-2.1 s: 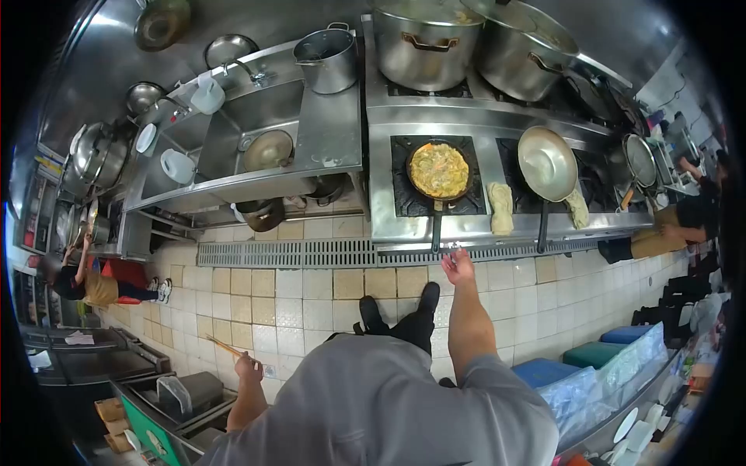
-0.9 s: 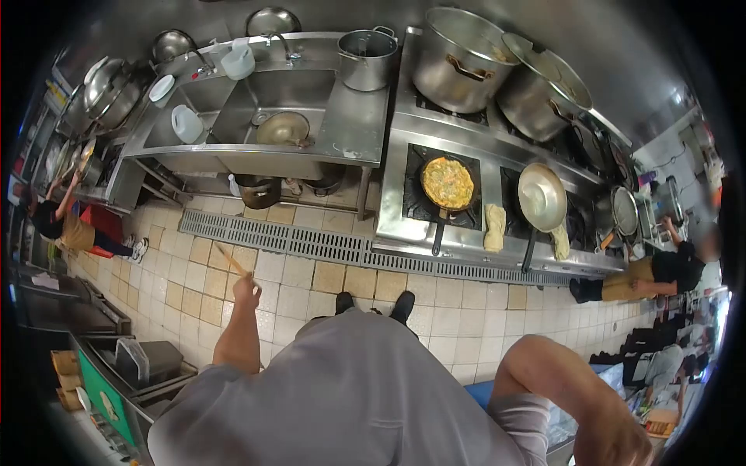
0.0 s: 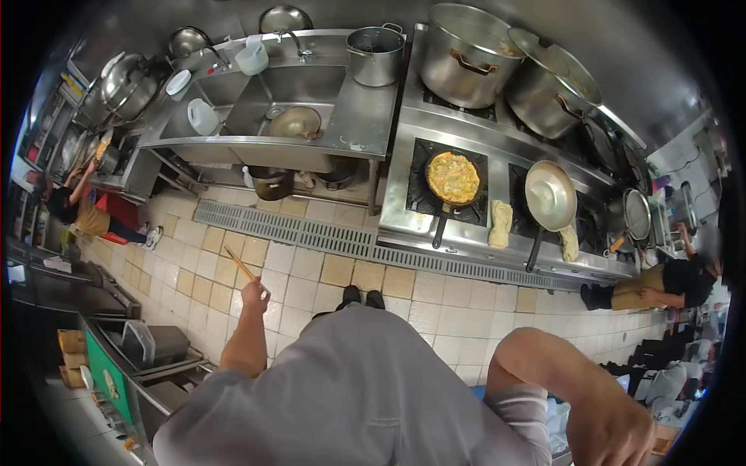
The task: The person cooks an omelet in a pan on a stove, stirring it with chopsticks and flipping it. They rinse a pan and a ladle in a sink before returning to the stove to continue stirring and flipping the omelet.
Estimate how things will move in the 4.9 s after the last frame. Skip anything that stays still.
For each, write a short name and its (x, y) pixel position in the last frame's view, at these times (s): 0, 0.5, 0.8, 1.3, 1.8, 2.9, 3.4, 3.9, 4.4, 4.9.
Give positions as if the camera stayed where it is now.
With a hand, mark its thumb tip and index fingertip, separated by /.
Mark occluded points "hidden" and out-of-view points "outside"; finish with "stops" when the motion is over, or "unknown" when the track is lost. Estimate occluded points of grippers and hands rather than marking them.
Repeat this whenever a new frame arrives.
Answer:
wooden chopstick: (242, 267) (233, 326) (221, 326) (224, 314) (227, 305) (240, 293) (238, 302) (239, 293) (240, 289) (285, 249)
wooden chopstick: (245, 266) (234, 325) (223, 325) (225, 313) (229, 304) (241, 292) (240, 301) (240, 292) (241, 288) (287, 249)
left hand: (257, 278)/(259, 277) (248, 332)/(250, 333) (238, 333)/(240, 333) (239, 325)/(242, 323) (243, 314)/(244, 315) (254, 305)/(256, 304) (252, 315)/(254, 313) (254, 309)/(256, 307) (254, 306)/(257, 305) (296, 271)/(299, 271)

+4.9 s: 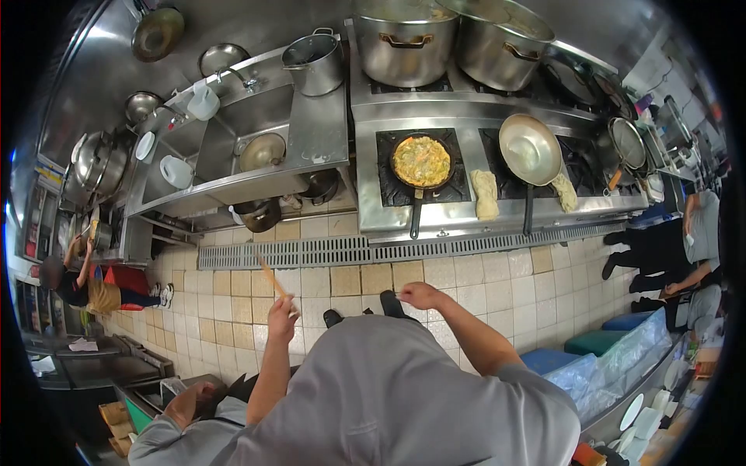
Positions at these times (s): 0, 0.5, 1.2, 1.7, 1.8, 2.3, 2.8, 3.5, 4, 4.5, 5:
wooden chopstick: (273, 280) (396, 226) (394, 132) (397, 142) (395, 150) (407, 139) (393, 162) (538, 294) (513, 316) (509, 360) (378, 288)
wooden chopstick: (275, 278) (400, 225) (445, 181) (457, 169) (466, 164) (453, 146) (486, 194) (535, 308) (513, 327) (511, 360) (383, 287)
left hand: (289, 298)/(292, 296) (390, 254)/(396, 250) (378, 137)/(386, 133) (385, 150)/(387, 149) (383, 157)/(385, 154) (406, 150)/(409, 148) (389, 180)/(394, 178) (523, 311)/(525, 324) (499, 336)/(504, 344) (505, 377)/(509, 376) (392, 318)/(397, 313)
right hand: (398, 298)/(404, 298) (391, 260)/(395, 257) (462, 192)/(459, 187) (478, 173)/(476, 176) (480, 166)/(480, 169) (466, 154)/(463, 155) (491, 214)/(495, 197) (518, 337)/(522, 333) (490, 372)/(498, 365) (487, 415)/(486, 412) (432, 390)/(430, 390)

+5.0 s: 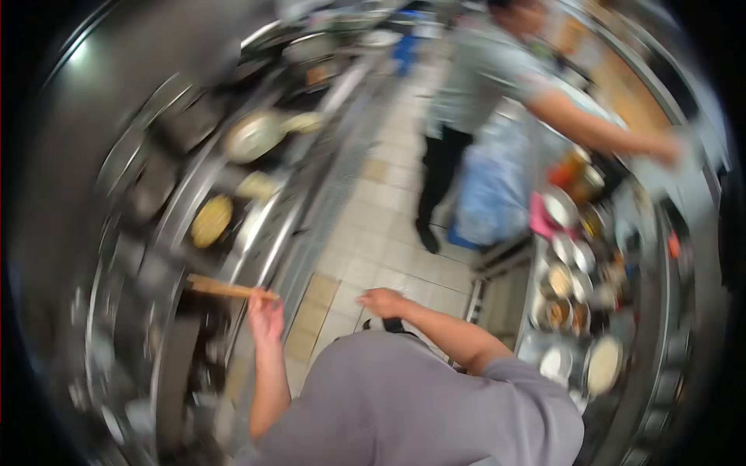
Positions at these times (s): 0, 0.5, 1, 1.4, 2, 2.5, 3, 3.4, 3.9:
large silver pan: (255, 136) (255, 136) (255, 136) (255, 136) (255, 136) (255, 136) (153, 264) (127, 388) (111, 389)
wooden chopstick: (231, 290) (257, 459) (276, 461) (225, 313) (222, 280) stops
wooden chopstick: (232, 287) (257, 457) (275, 460) (226, 312) (223, 275) stops
left hand: (255, 293)/(256, 288) (273, 459)/(275, 459) (287, 451)/(290, 449) (243, 322)/(243, 321) (218, 284)/(234, 282) (217, 346)/(232, 349) (164, 346)/(176, 341) (143, 394)/(145, 395) (123, 403)/(125, 406)
right hand: (358, 300)/(368, 305) (387, 327)/(402, 329) (281, 264)/(291, 265) (310, 239)/(318, 241) (325, 186)/(328, 199) (256, 164)/(265, 163) (170, 305)/(172, 302) (132, 364)/(138, 369) (98, 300)/(103, 300)

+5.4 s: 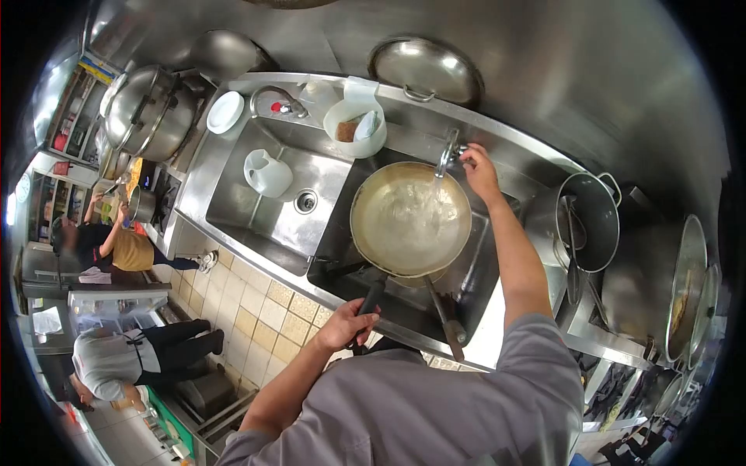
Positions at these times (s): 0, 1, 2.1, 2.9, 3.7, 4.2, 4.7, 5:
large silver pan: (410, 220) (404, 229) (508, 456) (600, 445) (620, 395) stops
metal faucet handle: (460, 151) (463, 151) (470, 175) stops
left hand: (377, 316)/(378, 313) (374, 323)/(375, 321) outside outside (595, 419)/(591, 416) unknown
right hand: (466, 164)/(463, 161) (465, 157)/(466, 147) outside outside unknown

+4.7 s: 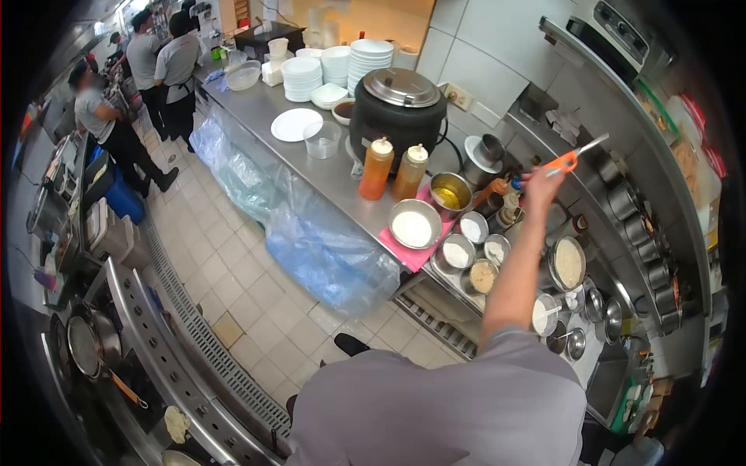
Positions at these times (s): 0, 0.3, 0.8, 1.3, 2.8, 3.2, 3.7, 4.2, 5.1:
orange long-neck lighter: (567, 161) (291, 249) (208, 457) (204, 459) (552, 217) (594, 168) hidden hidden hidden
left hand: outside (261, 465)/(260, 461) (224, 438)/(224, 439) (224, 439)/(224, 437) (185, 403)/(179, 402) (308, 405)/(299, 400) (362, 460)/(356, 460) outside outside
right hand: (540, 166)/(553, 163) (294, 273)/(289, 252) (213, 455)/(206, 455) (212, 461)/(207, 460) (540, 239)/(553, 233) (594, 176)/(601, 170) (382, 371)/(362, 368) outside outside

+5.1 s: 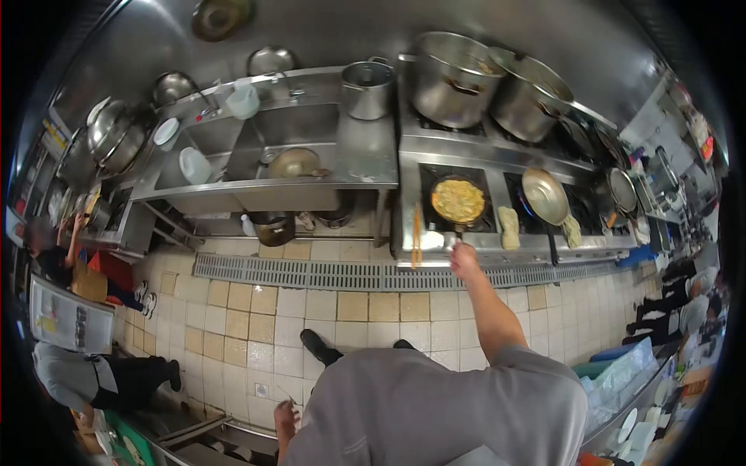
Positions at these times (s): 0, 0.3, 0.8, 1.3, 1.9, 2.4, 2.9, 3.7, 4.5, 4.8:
black frying pan: (457, 202) (396, 173) (258, 158) (244, 64) (379, 210) (462, 197) stops
omelet: (457, 200) (395, 172) (256, 156) (242, 43) (376, 208) (462, 195) stops
wooden chopstick: (415, 236) (415, 236) (415, 236) (415, 236) (415, 236) (415, 236) (417, 231) (415, 227) (449, 183) (451, 192)
wooden chopstick: (418, 236) (418, 236) (418, 236) (418, 236) (418, 236) (418, 236) (419, 232) (419, 227) (490, 191) (496, 201)
left hand: (291, 402)/(289, 398) (234, 375)/(235, 373) (233, 401)/(235, 401) (217, 381)/(218, 380) (234, 391)/(233, 387) (250, 310)/(249, 305) (393, 289)/(388, 290) (412, 241)/(414, 248) (444, 184)/(440, 187) (450, 191)/(445, 192)
right hand: (458, 238)/(453, 247) (396, 225)/(393, 235) (262, 180)/(263, 188) (236, 92)/(237, 101) (372, 255)/(367, 265) (464, 236)/(459, 243) (419, 251)/(430, 251) (415, 243)/(411, 249) (512, 204)/(508, 204) (516, 209)/(512, 210)

